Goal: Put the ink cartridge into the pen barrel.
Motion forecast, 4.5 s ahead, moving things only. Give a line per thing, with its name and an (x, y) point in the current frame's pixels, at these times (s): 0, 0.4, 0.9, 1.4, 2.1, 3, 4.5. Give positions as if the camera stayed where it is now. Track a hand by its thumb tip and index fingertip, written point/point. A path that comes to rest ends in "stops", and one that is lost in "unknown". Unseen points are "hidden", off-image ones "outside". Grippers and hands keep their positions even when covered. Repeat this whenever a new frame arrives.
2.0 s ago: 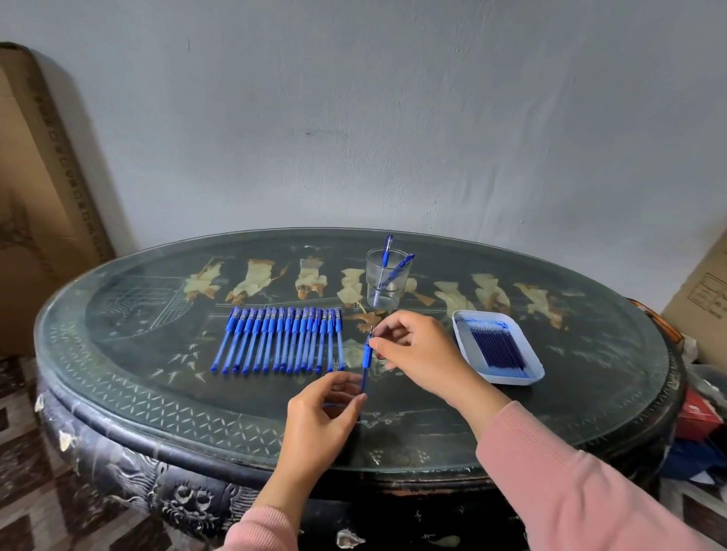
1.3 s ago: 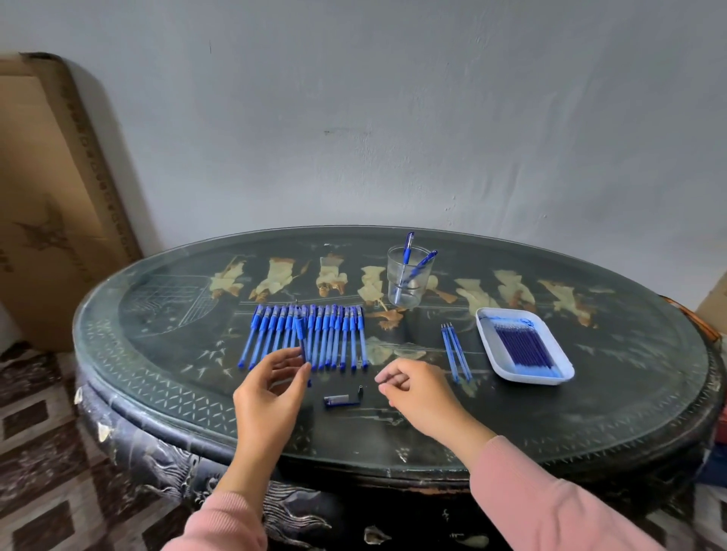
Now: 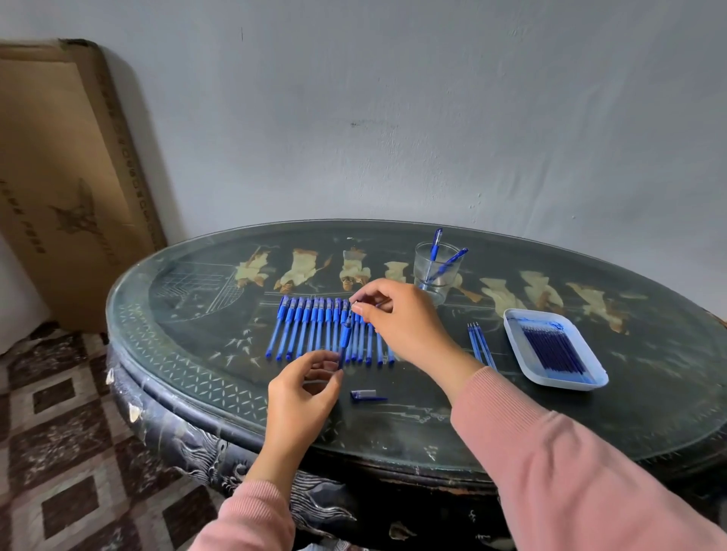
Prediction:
clear pen cap with blue clip: (366, 395) (366, 395) (366, 395) (366, 395) (366, 395) (366, 395) (375, 294)
small metal pen tip cone: (351, 307) (352, 310) (350, 312) (350, 316) (347, 315) (348, 314) (365, 315)
right hand: (357, 305)/(352, 301) (356, 306)/(350, 304) (341, 317)/(345, 304) (341, 318)/(357, 319) (342, 316)/(352, 308) (349, 315)/(352, 315) (370, 300)/(375, 291)

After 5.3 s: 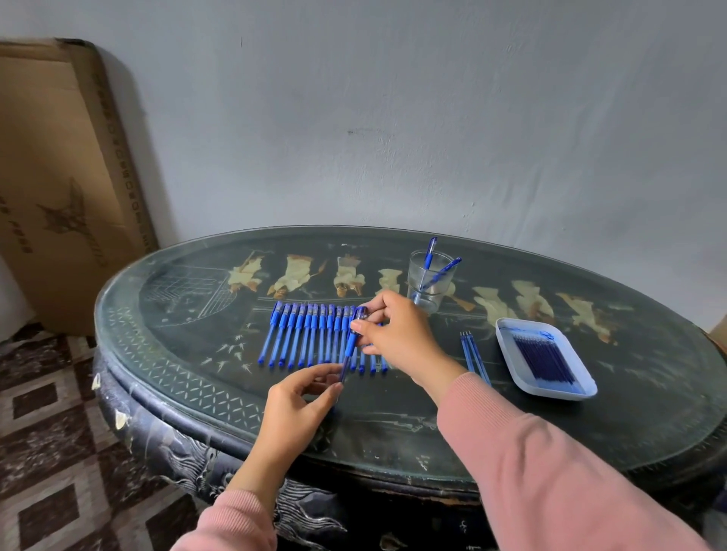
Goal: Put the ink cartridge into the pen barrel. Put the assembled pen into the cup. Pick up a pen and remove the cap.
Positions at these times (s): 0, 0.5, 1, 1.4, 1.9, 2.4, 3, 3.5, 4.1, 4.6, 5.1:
blue pen with rubber grip: (349, 351) (346, 349) (448, 276) (459, 243) (435, 277) stops
clear pen cap with blue clip: (359, 317) (354, 316) (470, 244) (482, 218) (451, 256) (446, 266) stops
blue pen with rubber grip: hidden hidden (383, 338) (383, 338) (383, 338) (383, 338) (382, 333) (409, 326) (391, 400) (392, 403) (398, 399)
clear pen cap with blue clip: hidden hidden (381, 313) (381, 313) (381, 313) (381, 313) (377, 314) (395, 306) (355, 395) (360, 399) (367, 393)
left hand: (339, 391)/(343, 371) (339, 389)/(341, 372) (348, 392)/(343, 376) (347, 388)/(340, 382) (344, 391)/(342, 385) (344, 395)/(344, 388) (345, 398)/(344, 392) (345, 397)/(343, 392) (363, 404)/(364, 386) (370, 409)/(366, 387) (375, 403)/(378, 390)
right hand: (355, 326)/(364, 318) (349, 328)/(354, 312) (461, 262)/(474, 235) (483, 226)/(489, 216) (454, 260)/(450, 257) (432, 308)/(426, 306) (383, 345)/(391, 358) (416, 342)/(417, 349) (419, 417)/(416, 406) (382, 409)/(382, 401) (389, 403)/(385, 394)

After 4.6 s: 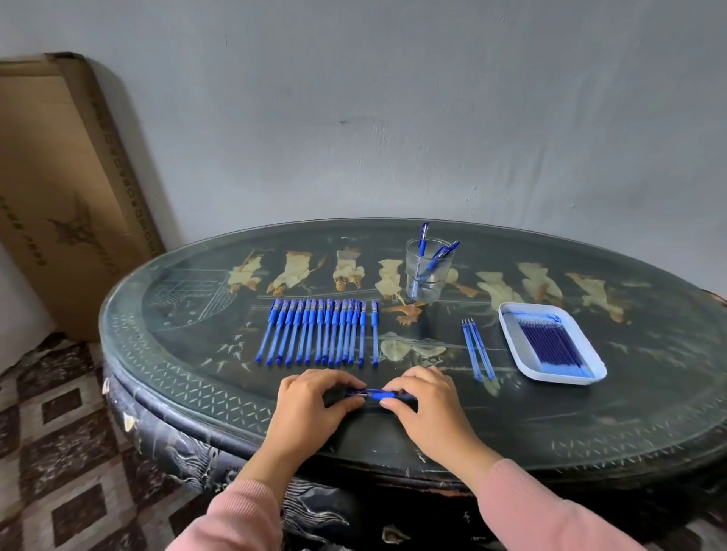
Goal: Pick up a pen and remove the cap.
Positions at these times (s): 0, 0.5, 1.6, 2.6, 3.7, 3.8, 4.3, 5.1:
blue pen with rubber grip: (389, 395) (394, 391) (412, 383) (409, 383) (396, 384) stops
clear pen cap with blue clip: (356, 393) (364, 387) (357, 367) (367, 383) (373, 401) stops
small metal pen tip cone: hidden hidden (384, 369) (381, 372) (372, 380) (372, 380) (370, 378) (355, 374)
left hand: (366, 402)/(362, 381) (372, 396)/(375, 383) (350, 367)/(354, 377) (370, 394)/(365, 373) (366, 379)/(364, 381) (368, 377)/(365, 380) (372, 383)/(369, 371) (350, 372)/(349, 388)
right hand: (380, 402)/(381, 394) (388, 396)/(383, 387) (406, 393)/(411, 385) (406, 391)/(405, 384) (396, 390)/(391, 385) stops

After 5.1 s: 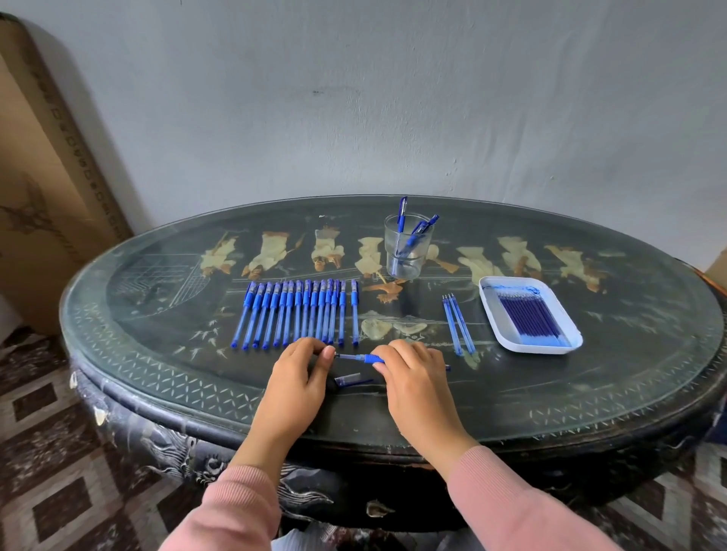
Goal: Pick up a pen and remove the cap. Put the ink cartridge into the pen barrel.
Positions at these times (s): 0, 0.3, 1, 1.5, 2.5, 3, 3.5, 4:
blue pen with rubber grip: (377, 360) (390, 358) (403, 353) (405, 354) (407, 356) (383, 339) stops
light blue ink cartridge: (344, 357) (343, 354) (353, 332) (349, 333) (350, 332) (368, 307) (390, 275) (404, 277)
left hand: (329, 354)/(328, 369) (325, 351)/(328, 362) (332, 368)/(336, 360) (327, 364)/(329, 361) (339, 376)/(343, 357) (339, 366)/(336, 347) (385, 370)/(373, 344) (378, 371)/(374, 356)
right hand: (381, 369)/(375, 363) (403, 379)/(366, 344) (405, 377)/(380, 336) (404, 378)/(379, 336) (403, 376)/(378, 335) (403, 358)/(382, 324) (387, 321)/(384, 297) (403, 277)/(398, 277)

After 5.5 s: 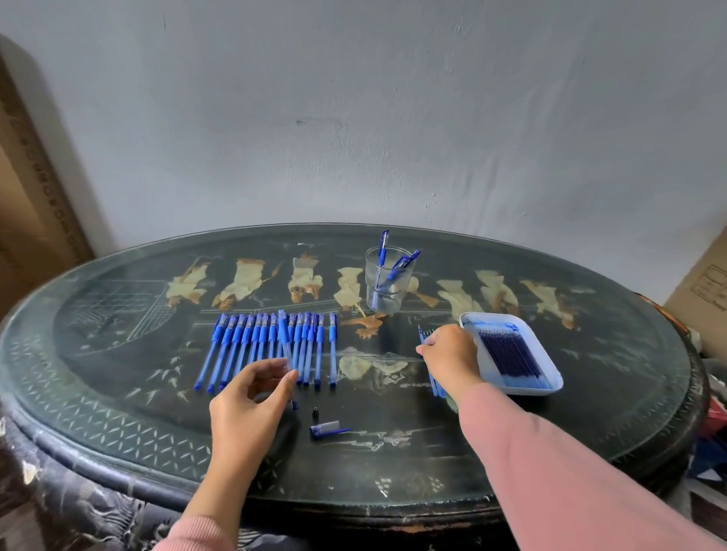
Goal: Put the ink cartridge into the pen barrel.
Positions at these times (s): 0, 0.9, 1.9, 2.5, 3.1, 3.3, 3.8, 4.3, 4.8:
blue pen with rubber grip: (287, 357) (295, 361) (296, 365) (300, 364) (318, 371) (316, 372) (316, 370) (305, 368) (258, 354)
dark blue ink cartridge: hidden hidden (490, 344) (488, 287) (362, 278) (355, 280) (340, 287) (312, 324) hidden
left hand: (294, 377)/(287, 367) (303, 383)/(294, 372) (303, 383)/(294, 375) (307, 387)/(300, 374) (316, 400)/(313, 384) (315, 399)/(312, 383) (314, 399)/(310, 381) (309, 394)/(303, 377) (268, 378)/(262, 366)
right hand: (419, 350)/(426, 360) (502, 344)/(497, 360) (508, 363)/(501, 362) (490, 303)/(484, 310) (353, 297)/(349, 298) (349, 297)/(346, 297) (333, 311)/(333, 313) (328, 336)/(318, 333) (323, 408)/(308, 398)

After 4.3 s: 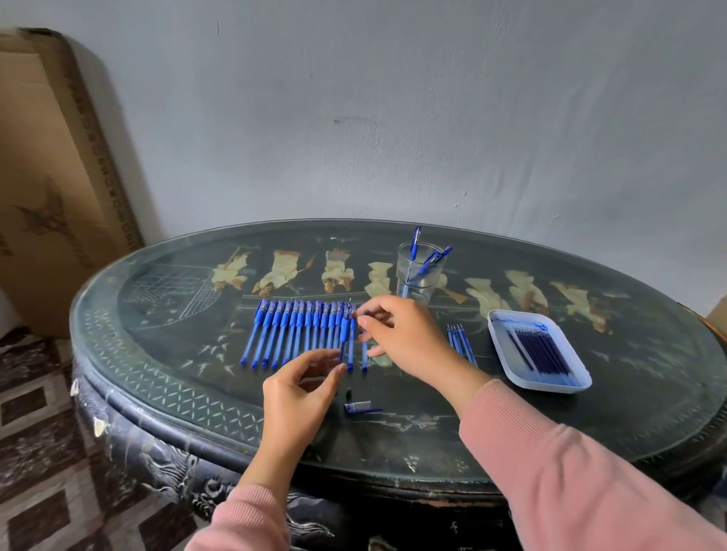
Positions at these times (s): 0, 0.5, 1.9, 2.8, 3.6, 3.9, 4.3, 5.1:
blue pen with rubber grip: (342, 350) (300, 334) (343, 347) stops
small metal pen tip cone: (349, 395) (348, 392) (357, 309) (359, 315) (354, 314) stops
left hand: (344, 374)/(340, 358) (308, 356)/(303, 345) (340, 376)/(339, 358) stops
right hand: (364, 321)/(355, 318) (355, 389)/(342, 379) (364, 305)/(360, 307) (361, 313)/(360, 316) (353, 313)/(365, 314) (349, 314)/(361, 313) (356, 313)/(348, 306) (353, 316)/(350, 313)

